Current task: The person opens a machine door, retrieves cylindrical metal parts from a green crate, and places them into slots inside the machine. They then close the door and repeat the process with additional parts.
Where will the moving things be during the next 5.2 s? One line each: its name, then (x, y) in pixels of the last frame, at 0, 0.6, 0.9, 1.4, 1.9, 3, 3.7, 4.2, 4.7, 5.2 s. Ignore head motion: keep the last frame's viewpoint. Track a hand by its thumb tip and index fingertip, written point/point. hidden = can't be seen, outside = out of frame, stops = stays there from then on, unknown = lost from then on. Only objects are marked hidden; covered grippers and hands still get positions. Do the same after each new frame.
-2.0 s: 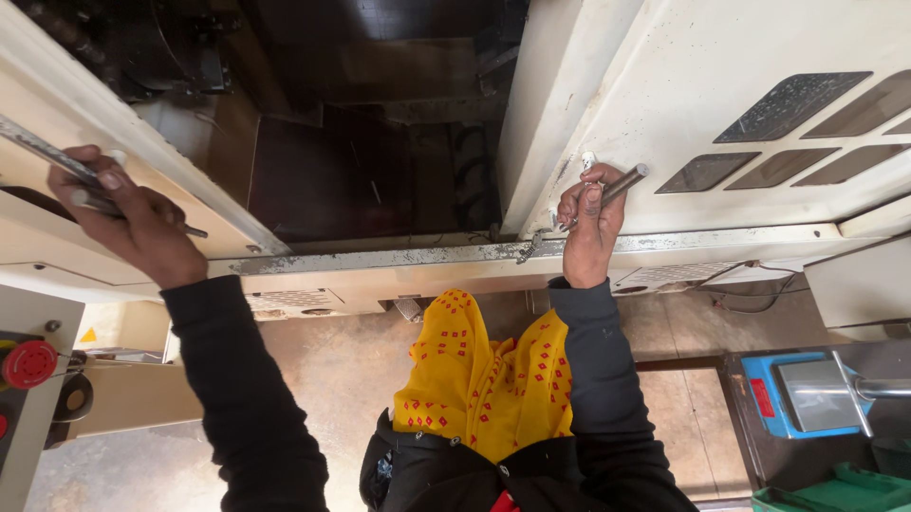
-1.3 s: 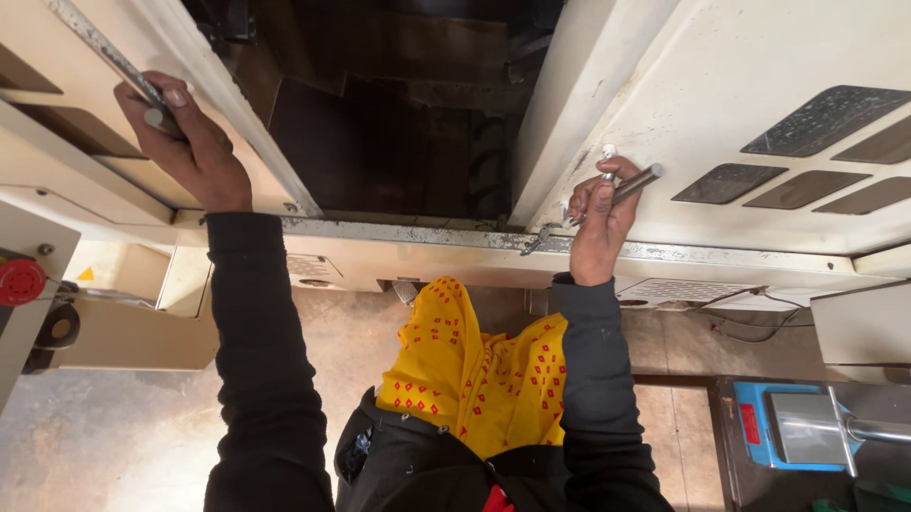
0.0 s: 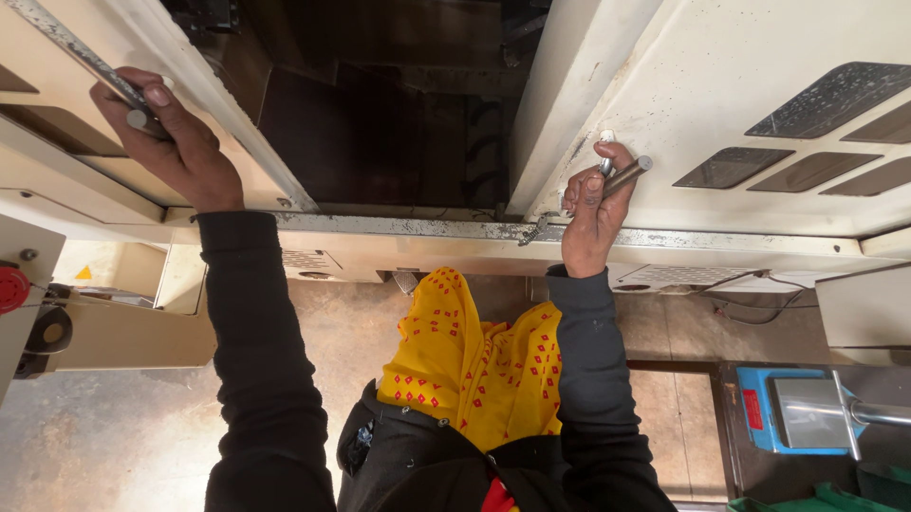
cream sliding door with windows and warning labels: (100, 121) (106, 127) (109, 128) (116, 127) (123, 124) (123, 130) stops
left hand: (147, 85)/(160, 88) (150, 89)/(160, 87) (152, 90)/(160, 87) (151, 92)/(158, 85) (148, 95)/(140, 74) (152, 95)/(145, 77) (153, 94)/(147, 75) (154, 95)/(157, 84) stops

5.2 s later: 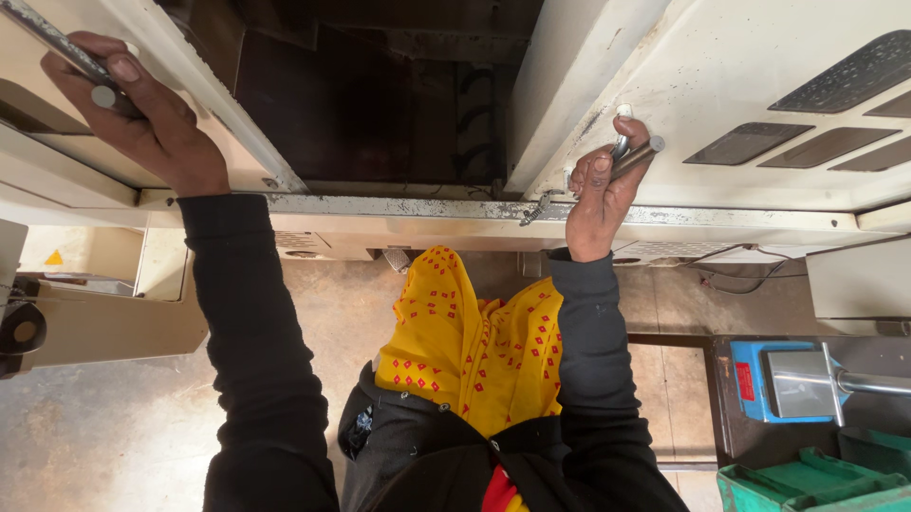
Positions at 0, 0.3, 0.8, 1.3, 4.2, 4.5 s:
cream sliding door with windows and warning labels: (85, 111) (78, 111) (66, 103) (71, 112) outside outside
cream sliding door with windows: (757, 104) (757, 104) (849, 69) outside hidden hidden
cylindrical steel rod: (115, 101) (107, 100) hidden hidden (34, 158) (36, 166)
cylindrical steel rod: (632, 159) (634, 153) (707, 175) hidden hidden hidden
left hand: (118, 65)/(121, 53) (108, 57)/(116, 58) outside/(25, 77) outside (20, 104)/outside (28, 121)/outside
right hand: (605, 156)/(618, 121) (605, 146)/(618, 121) (698, 150)/(704, 136) outside unknown

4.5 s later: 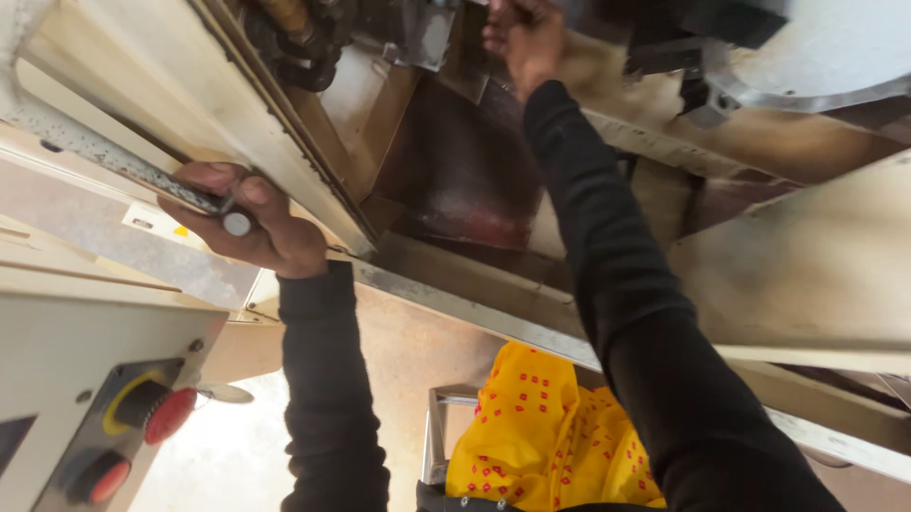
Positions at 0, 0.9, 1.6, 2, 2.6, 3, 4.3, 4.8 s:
cylindrical steel rod: (238, 220) (876, 401) (808, 375) (814, 368) (907, 229) hidden hidden hidden
machined shiny steel rod: hidden outside outside (784, 378) (789, 397) (791, 397) (785, 398) (814, 405)
left hand: (248, 181)/(191, 165) (893, 396)/(899, 386) (888, 150)/(905, 138) (746, 366)/(749, 366) (731, 389)/(736, 376) (727, 391)/(733, 378) (720, 396)/(721, 380) (738, 395)/(737, 382)
right hand: outside (862, 377)/(859, 372) (806, 366)/(813, 373) (812, 358)/(832, 364) outside outside unknown

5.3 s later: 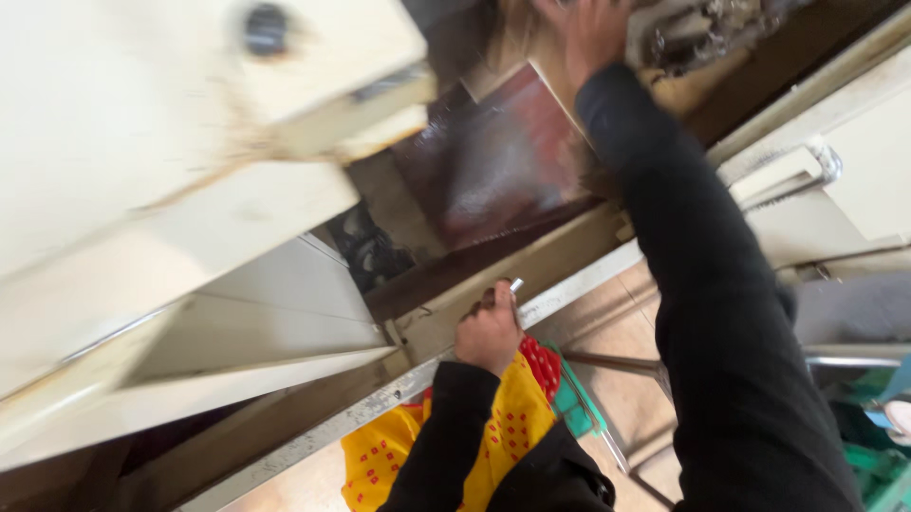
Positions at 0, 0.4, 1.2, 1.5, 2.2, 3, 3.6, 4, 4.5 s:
cream sliding door with windows: (818, 100) (818, 100) (818, 100) (818, 100) (649, 200) (470, 277) (472, 293) (472, 269) (458, 254)
machined shiny steel rod: (510, 290) (516, 287) (525, 291) (524, 276) (397, 418) outside outside outside outside
left hand: (511, 298)/(505, 289) (515, 298)/(508, 285) (524, 300)/(513, 288) (522, 291)/(512, 274) (524, 284)/(526, 266) outside outside unknown
right hand: (544, 21)/(536, 7) (496, 10)/outside (448, 63)/(461, 36) (699, 128)/(742, 103) (665, 205)/(659, 186) (465, 230)/(478, 179) (448, 250)/(465, 189) (427, 258)/(432, 199) (415, 255)/(416, 213)

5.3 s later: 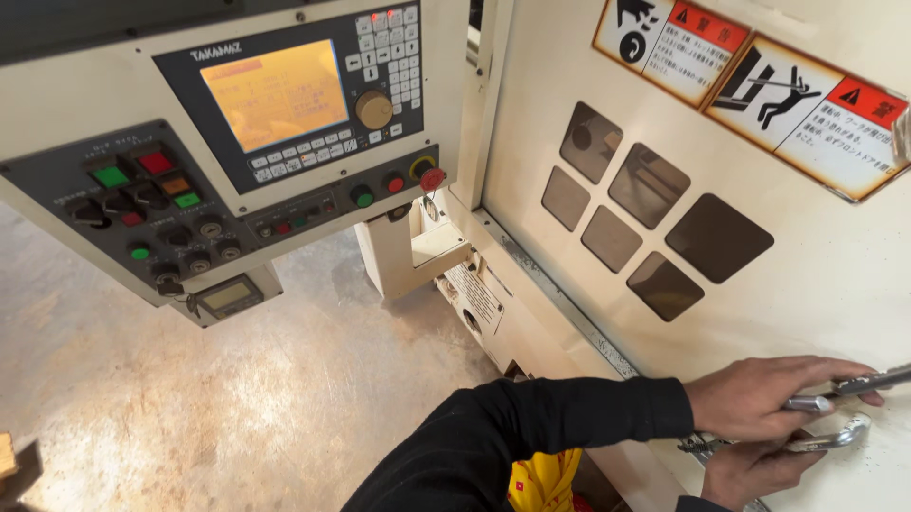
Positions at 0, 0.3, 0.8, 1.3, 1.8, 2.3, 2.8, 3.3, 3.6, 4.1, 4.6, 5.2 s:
cream sliding door with windows and warning labels: (705, 206) (712, 208) (632, 295) stops
cream sliding door with windows: (861, 476) (860, 481) (851, 510) (820, 500) (827, 509) (828, 441) stops
machined shiny steel rod: (806, 405) (805, 404) (559, 343) (345, 292) (306, 289) (432, 340) outside outside outside outside outside outside
left hand: (820, 414)/(857, 367) (816, 419)/(866, 370) (554, 353)/(572, 328) (349, 288)/(300, 250) (308, 283)/(258, 244) (434, 352)/(441, 327) outside (538, 491)/(569, 479) (527, 485)/(555, 475) (538, 483)/(564, 482) (519, 468)/(546, 467) (513, 463)/(537, 458)
right hand: (781, 423)/(828, 424) (755, 411)/(809, 415) (769, 436)/(803, 434) (776, 431)/(796, 445) (782, 442)/(806, 451) (735, 464)/(787, 473) outside outside outside outside outside outside

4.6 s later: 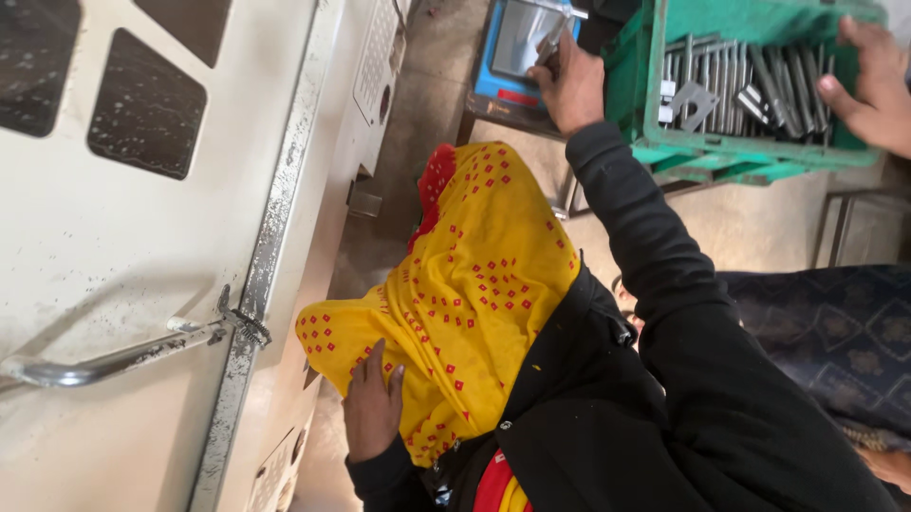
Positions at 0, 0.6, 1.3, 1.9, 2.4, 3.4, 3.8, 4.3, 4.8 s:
machined shiny steel rod: (552, 43) (552, 33) (553, 17) (551, 18) (545, 28) (597, 88) (686, 59) (688, 80) (477, 282)
flat metal gauge plate: (692, 107) (692, 107) (692, 107) (692, 107) (692, 107) (692, 107) (680, 110) (670, 112) (483, 263)
left hand: (400, 366)/(378, 340) (400, 372)/(378, 349) (306, 269)/(301, 248) (293, 260)/(296, 252) (290, 264)/(293, 255) (277, 260)/(281, 252) (270, 262)/(275, 254) (270, 261)/(275, 254) (427, 275)/(440, 236)
right hand: (533, 68)/(549, 47) (532, 65)/(551, 41) (533, 44)/(551, 8) (535, 39)/(555, 4) (533, 39)/(552, 6) (585, 78)/(570, 79) (662, 96)/(654, 83) (664, 112)/(699, 105) (509, 251)/(497, 232)

